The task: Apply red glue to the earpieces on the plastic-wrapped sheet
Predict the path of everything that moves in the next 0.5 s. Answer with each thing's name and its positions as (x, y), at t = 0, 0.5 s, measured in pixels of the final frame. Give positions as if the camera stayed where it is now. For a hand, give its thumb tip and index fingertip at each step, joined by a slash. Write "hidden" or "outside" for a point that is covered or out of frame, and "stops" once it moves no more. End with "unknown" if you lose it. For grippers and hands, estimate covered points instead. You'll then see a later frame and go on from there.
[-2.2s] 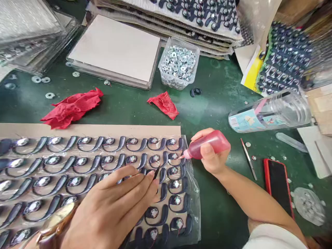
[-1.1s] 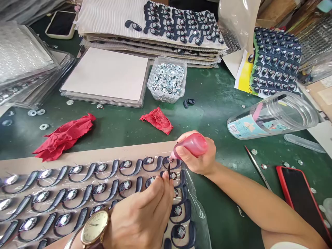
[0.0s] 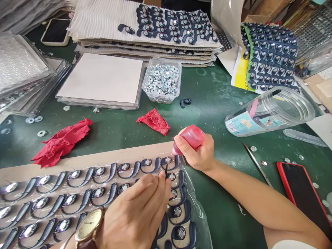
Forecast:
left hand: (160, 207)/(171, 189) (160, 198)/(170, 187)

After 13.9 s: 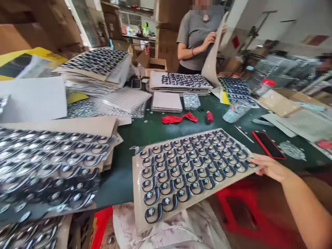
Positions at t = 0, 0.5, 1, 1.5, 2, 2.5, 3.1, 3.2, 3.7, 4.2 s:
red glue bottle: (210, 117) (210, 117) (204, 115) (169, 106) (146, 127) (147, 132) (148, 134) (149, 134) (148, 132) (149, 131)
black tweezers: hidden hidden (129, 174) (140, 156) (144, 153) stops
plastic-wrapped cardboard sheet of earpieces: (191, 169) (183, 162) (196, 168) stops
right hand: (249, 160)/(246, 157) (246, 151)/(251, 153) (203, 117)/(201, 111) (169, 108)/(166, 114) (142, 131)/(146, 135) (143, 141)/(144, 140) (143, 142)/(146, 141) (143, 143)/(147, 141) (142, 141)/(144, 140) (143, 138)/(146, 138)

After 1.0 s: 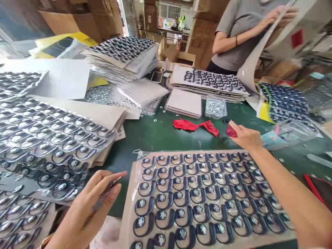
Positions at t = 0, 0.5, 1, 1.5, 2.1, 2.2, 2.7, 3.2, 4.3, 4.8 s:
red glue bottle: (231, 130) (185, 110) (149, 129) (149, 135) (150, 139) (150, 139) (150, 136) (152, 134) (154, 134) (151, 136)
black tweezers: (108, 190) (133, 164) (140, 160) (143, 161) (143, 163) (143, 163) (143, 162) (142, 161) (140, 159) (132, 158)
left hand: (117, 187)/(123, 174) (132, 171)/(140, 159) (132, 177)/(140, 166) (140, 179)/(145, 173) (142, 181)/(144, 175) (141, 181)/(144, 175) (141, 179)/(144, 174) (139, 178)/(144, 173) (129, 174)/(140, 166) (129, 160)/(135, 157)
right hand: (228, 132)/(227, 123) (185, 111)/(180, 118) (145, 132)/(149, 138) (143, 145)/(145, 143) (141, 147)/(147, 146) (142, 148)/(147, 147) (142, 144)/(146, 143) (144, 141)/(148, 142) (146, 140)/(150, 146) (143, 143)/(147, 146)

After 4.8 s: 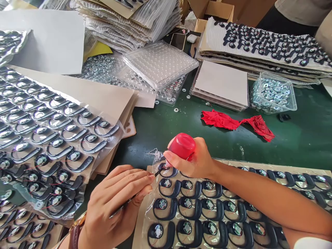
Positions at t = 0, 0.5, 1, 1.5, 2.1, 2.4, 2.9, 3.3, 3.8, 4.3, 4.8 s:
red glue bottle: (181, 147) (188, 163) (186, 169) (190, 164) (189, 164) (191, 167) (192, 168) (189, 169) (181, 182) (190, 190) (185, 191)
black tweezers: (148, 181) (160, 202) (162, 202) (163, 200) (162, 199) (160, 199) (159, 199) (147, 201) (130, 204) (155, 230) (155, 229)
left hand: (143, 185)/(154, 182) outside/(160, 222) (151, 248)/(163, 229) outside/(164, 228) (144, 243)/(160, 220) (143, 226)/(159, 215) (144, 222)/(159, 214) (142, 208)/(152, 204) (142, 199)/(149, 199) outside outside
right hand: (165, 155)/(170, 157) (169, 174)/(171, 168) (167, 179)/(172, 174) (172, 172)/(175, 167) (173, 171)/(176, 174) (173, 174)/(176, 172) (174, 175)/(176, 173) (171, 179)/(174, 176) (162, 204)/(170, 183) (169, 203)/(174, 192) (164, 205)/(169, 195)

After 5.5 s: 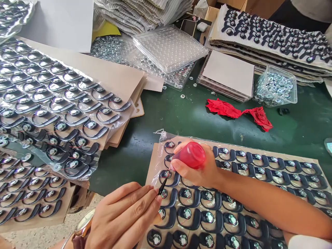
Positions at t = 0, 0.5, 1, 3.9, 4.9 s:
red glue bottle: (190, 156) (191, 154) (193, 155) (183, 103) (183, 103)
black tweezers: (162, 187) (162, 186) (161, 184) (147, 214) (151, 202)
larger red cloth: (224, 109) (224, 109) (224, 109) (211, 105) (174, 169)
left hand: (142, 226)/(159, 204) (142, 221)/(159, 203) (143, 204)/(159, 196) (138, 211)/(155, 196) (147, 194)/(160, 185)
right hand: (173, 164)/(175, 156) (175, 160)/(177, 156) (177, 162)/(180, 157) (208, 110)/(208, 107) (178, 173)/(171, 171)

